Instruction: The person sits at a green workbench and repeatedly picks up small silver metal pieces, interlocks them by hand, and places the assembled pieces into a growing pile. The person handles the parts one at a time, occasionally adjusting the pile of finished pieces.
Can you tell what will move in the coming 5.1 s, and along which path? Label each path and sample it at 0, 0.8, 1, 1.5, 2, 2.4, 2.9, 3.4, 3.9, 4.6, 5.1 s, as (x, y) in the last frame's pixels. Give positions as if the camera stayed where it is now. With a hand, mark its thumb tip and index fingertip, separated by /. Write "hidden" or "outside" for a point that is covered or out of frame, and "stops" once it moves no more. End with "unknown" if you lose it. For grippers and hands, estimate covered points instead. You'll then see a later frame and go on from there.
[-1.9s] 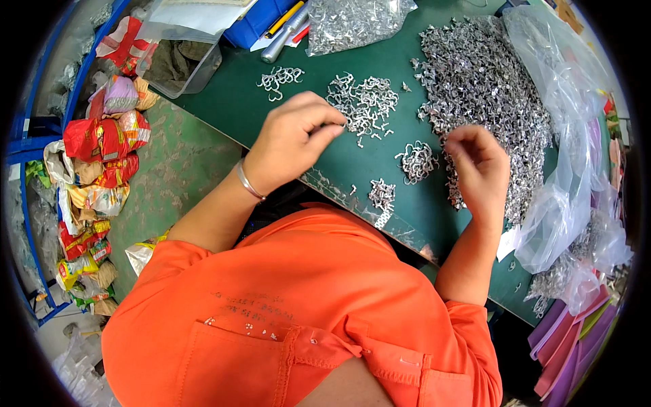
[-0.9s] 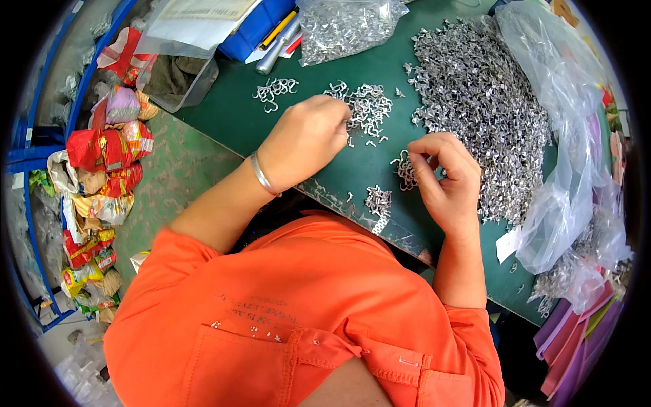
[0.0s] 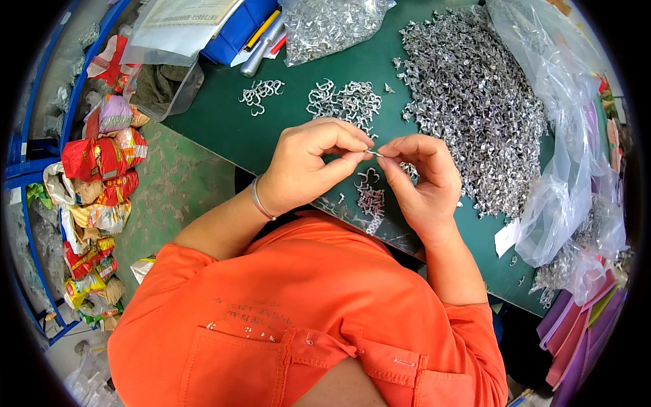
small silver curved metal link: (373, 154) (371, 169) (370, 172) (371, 154) (385, 158) (390, 157) (385, 156) (379, 155) (387, 159) (256, 89) hidden
left hand: (356, 154)/(361, 149) (363, 175)/(369, 164) (364, 175)/(365, 167) (367, 161)/(368, 150) (378, 168)/(378, 145) (377, 161)/(375, 154) (372, 167)/(373, 158) (374, 154)/(378, 147) (369, 159)/(375, 153) (253, 91)/(252, 87) (358, 132)/(364, 123)
right hand: (380, 157)/(393, 147) (424, 155)/(422, 149) (423, 154)/(422, 149) (408, 156)/(410, 146) (393, 161)/(404, 151) (397, 163)/(410, 151) (393, 161)/(402, 142) (412, 155)/(415, 150) (390, 165)/(405, 151) (411, 153)/(418, 147) (417, 143)/(425, 138)

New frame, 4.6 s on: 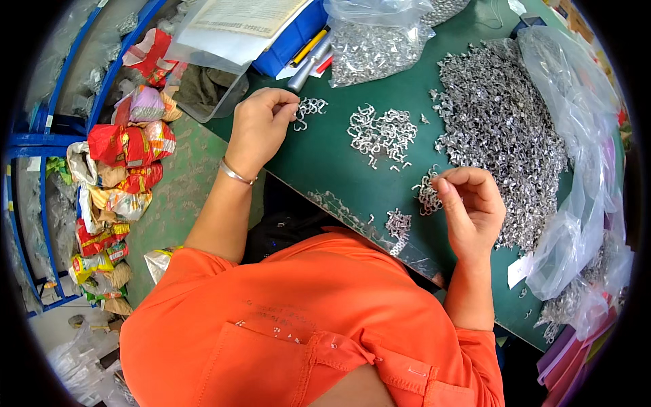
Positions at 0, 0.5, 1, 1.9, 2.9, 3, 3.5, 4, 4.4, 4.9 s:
small silver curved metal link: hidden hidden (408, 174) (414, 187) hidden hidden hidden hidden hidden hidden
small silver metal connector piece: hidden hidden hidden hidden hidden (410, 162) (413, 187) (415, 201) (411, 199) (405, 197)
left hand: (295, 106)/(295, 103) (392, 157)/(398, 150) (400, 176)/(403, 169) (402, 184)/(407, 178) (373, 164)/(376, 156) (383, 171)/(386, 161) (405, 195)/(405, 183) (391, 181)/(395, 173) (389, 172)/(396, 166) (396, 200)/(397, 195)
right hand: (440, 183)/(446, 178) (446, 173)/(453, 169) (420, 183)/(428, 176) (421, 189)/(427, 183) (431, 171)/(429, 161) (420, 167)/(420, 159) (418, 190)/(425, 186) (416, 205)/(429, 200) (416, 220)/(418, 218) (405, 202)/(410, 195)

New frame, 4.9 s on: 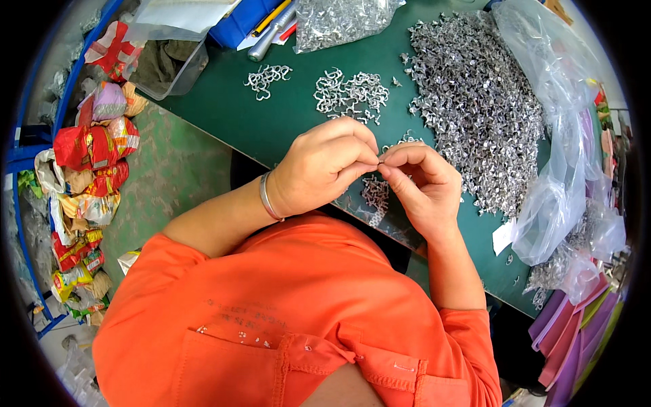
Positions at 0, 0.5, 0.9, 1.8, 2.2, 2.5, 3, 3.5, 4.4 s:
left hand: (371, 166)/(372, 160) (349, 198)/(353, 177) (348, 181)/(350, 176) (364, 171)/(367, 161) (371, 173)/(373, 161) (372, 169)/(373, 158) (373, 172)/(377, 164) (370, 175)/(377, 164) (362, 130)/(367, 120)
right hand: (381, 168)/(386, 159) (385, 170)/(398, 165) (388, 170)/(401, 167) (378, 177)/(380, 169) (384, 172)/(388, 166) (386, 171)/(391, 164) (393, 173)/(400, 169) (390, 170)/(406, 166) (392, 140)/(395, 135)

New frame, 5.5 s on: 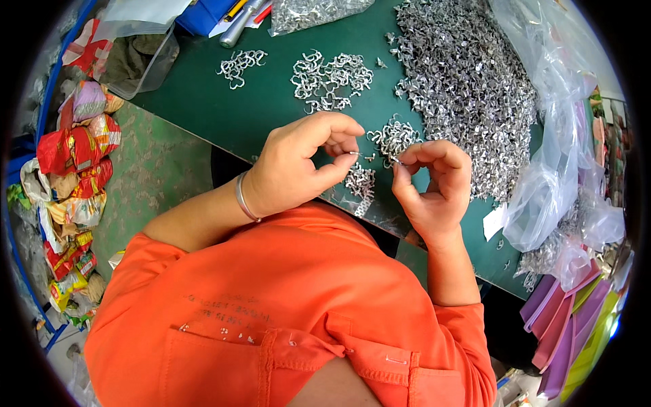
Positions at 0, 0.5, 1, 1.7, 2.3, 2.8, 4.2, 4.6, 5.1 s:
small silver metal connector piece: hidden hidden hidden hidden hidden hidden hidden (391, 174) (367, 167)
left hand: (350, 156)/(358, 130) (346, 180)/(352, 175) (330, 106)/(331, 93) (321, 117)/(323, 105) (332, 106)/(335, 98) (346, 137)/(350, 126) (348, 144)/(354, 138) (352, 145)/(356, 140) (362, 169)/(367, 155)
right hand: (394, 164)/(417, 147) (378, 170)/(371, 159) (377, 179)/(371, 161) (378, 141)/(367, 131) (375, 122)/(371, 116) (380, 137)/(381, 127) (405, 151)/(405, 146) (391, 178)/(410, 168) (370, 172)/(384, 158)

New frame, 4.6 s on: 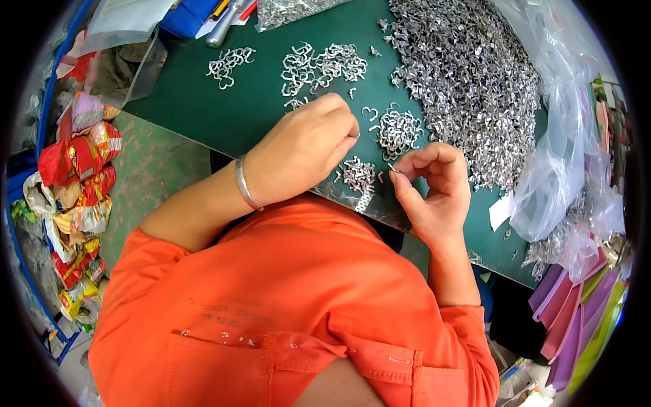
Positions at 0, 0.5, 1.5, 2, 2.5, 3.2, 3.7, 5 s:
small silver metal connector piece: (392, 168) (365, 161) (363, 166) hidden hidden hidden hidden hidden
small silver curved metal link: hidden hidden hidden hidden hidden (351, 148) (362, 160) (357, 148)
left hand: (349, 139)/(353, 134) (360, 163)/(365, 149) (350, 167)/(360, 150) (312, 128)/(314, 116) (329, 144)/(333, 135) (342, 155)/(346, 134) (352, 161)/(370, 137) (350, 149)/(364, 128)
right hand: (392, 171)/(411, 161) (370, 167)/(383, 152) (373, 170)/(376, 167) (368, 101)/(357, 96) (382, 135)/(378, 121) (371, 155)/(372, 145) (371, 162)/(373, 155) (364, 151)/(377, 141)

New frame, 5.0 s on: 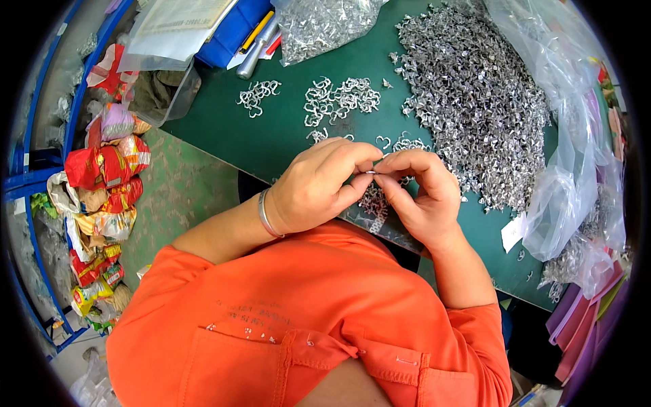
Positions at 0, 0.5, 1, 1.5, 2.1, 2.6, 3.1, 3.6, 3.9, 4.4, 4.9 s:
small silver curved metal link: hidden (354, 141) (385, 166) (390, 168) (387, 169) (249, 96) hidden hidden hidden hidden hidden
small silver curved metal link: hidden hidden hidden hidden hidden hidden (324, 137) (378, 169) (382, 172) (381, 171) hidden
left hand: (364, 174)/(375, 155) (346, 146)/(352, 133) (378, 169)/(382, 152) (378, 174)/(381, 164) (374, 176)/(379, 166) (252, 99)/(247, 93) (319, 140)/(316, 132) (367, 173)/(369, 161) (367, 173)/(369, 165) (366, 172)/(369, 167) (316, 128)/(315, 113)
right hand: (377, 176)/(387, 166) (384, 189)/(387, 185) (389, 171)/(398, 163) (392, 172)/(405, 161) (389, 174)/(400, 157) (407, 164)/(407, 162) (402, 166)/(402, 164) (387, 174)/(399, 164) (390, 172)/(400, 167) (386, 176)/(403, 158) (426, 159)/(427, 155)

